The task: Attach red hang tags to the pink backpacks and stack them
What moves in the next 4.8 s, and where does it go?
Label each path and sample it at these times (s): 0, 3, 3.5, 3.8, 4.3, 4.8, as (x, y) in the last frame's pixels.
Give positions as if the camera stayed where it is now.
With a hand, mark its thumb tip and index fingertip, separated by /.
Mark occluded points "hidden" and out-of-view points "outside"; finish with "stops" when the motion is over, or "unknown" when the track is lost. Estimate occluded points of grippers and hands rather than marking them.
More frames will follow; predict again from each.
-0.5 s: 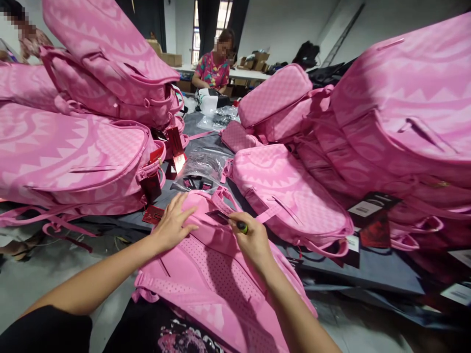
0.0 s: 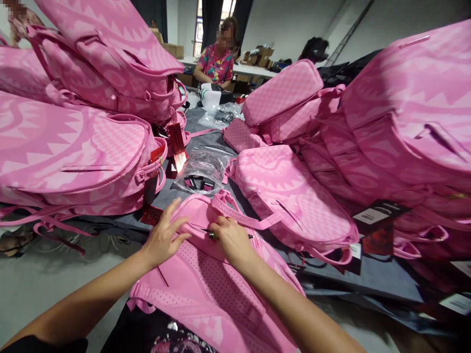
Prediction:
pink patterned backpack: (217, 279) (109, 116) stops
pink patterned backpack: (293, 198) (290, 193) (300, 260) (246, 275) (223, 260) (223, 247)
green marker pen: (212, 234) hidden outside (383, 316) (281, 278) (271, 267)
right hand: (215, 231)/(213, 233) (300, 225)/(293, 215) (414, 283)/(421, 295) unknown

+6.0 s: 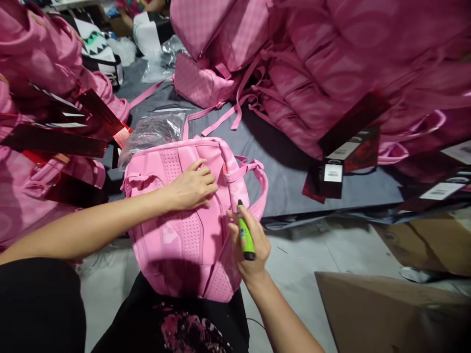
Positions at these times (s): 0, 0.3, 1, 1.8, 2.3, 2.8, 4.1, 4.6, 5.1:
pink patterned backpack: (188, 218) (183, 213) (183, 206) (183, 211) (192, 274) (193, 259) (196, 242) (192, 241) (191, 244)
green marker pen: (245, 233) (259, 220) (244, 215) (243, 221) (198, 240) (202, 252) (200, 218) (199, 220) (196, 220)
left hand: (213, 203)/(210, 192) (213, 201)/(208, 203) (212, 201)/(210, 205) (203, 193)/(201, 186) (178, 227)/(173, 223) (180, 212)/(199, 170) (187, 198)/(195, 170) (185, 196)/(196, 172) (184, 195)/(197, 172)
right hand: (231, 225)/(235, 210) (242, 208)/(240, 211) (230, 207)/(231, 209) (227, 215)/(225, 201) (202, 241)/(190, 235) (199, 250)/(187, 244) (189, 218)/(188, 212) stops

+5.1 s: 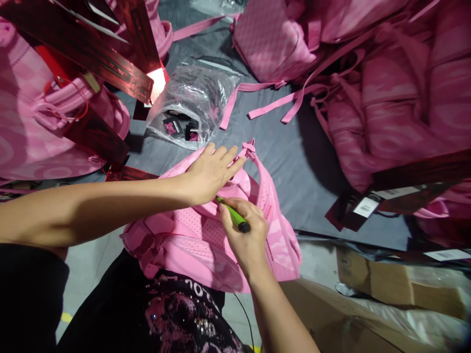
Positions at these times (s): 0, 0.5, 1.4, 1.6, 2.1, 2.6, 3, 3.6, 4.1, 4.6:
pink patterned backpack: (210, 230) (217, 239) (222, 233) (223, 234) (223, 237) (215, 229) (215, 229) (209, 246) (213, 240) (211, 236)
green marker pen: (233, 215) (231, 219) (216, 209) (218, 210) (212, 204) (232, 204) (328, 243) (246, 210) (210, 211) (201, 194)
small black card: hidden hidden hidden hidden hidden hidden (172, 128) (220, 197) hidden hidden
left hand: (220, 180)/(245, 158) (198, 194)/(232, 145) (191, 174)/(227, 148) stops
right hand: (225, 206)/(224, 205) (218, 208)/(218, 204) (205, 201)/(206, 196) (205, 200)/(205, 194) (204, 195)/(202, 191) (227, 192)/(217, 190) (291, 196)/(287, 182) (235, 201)/(224, 198) (210, 207)/(208, 209) (192, 199)/(190, 192)

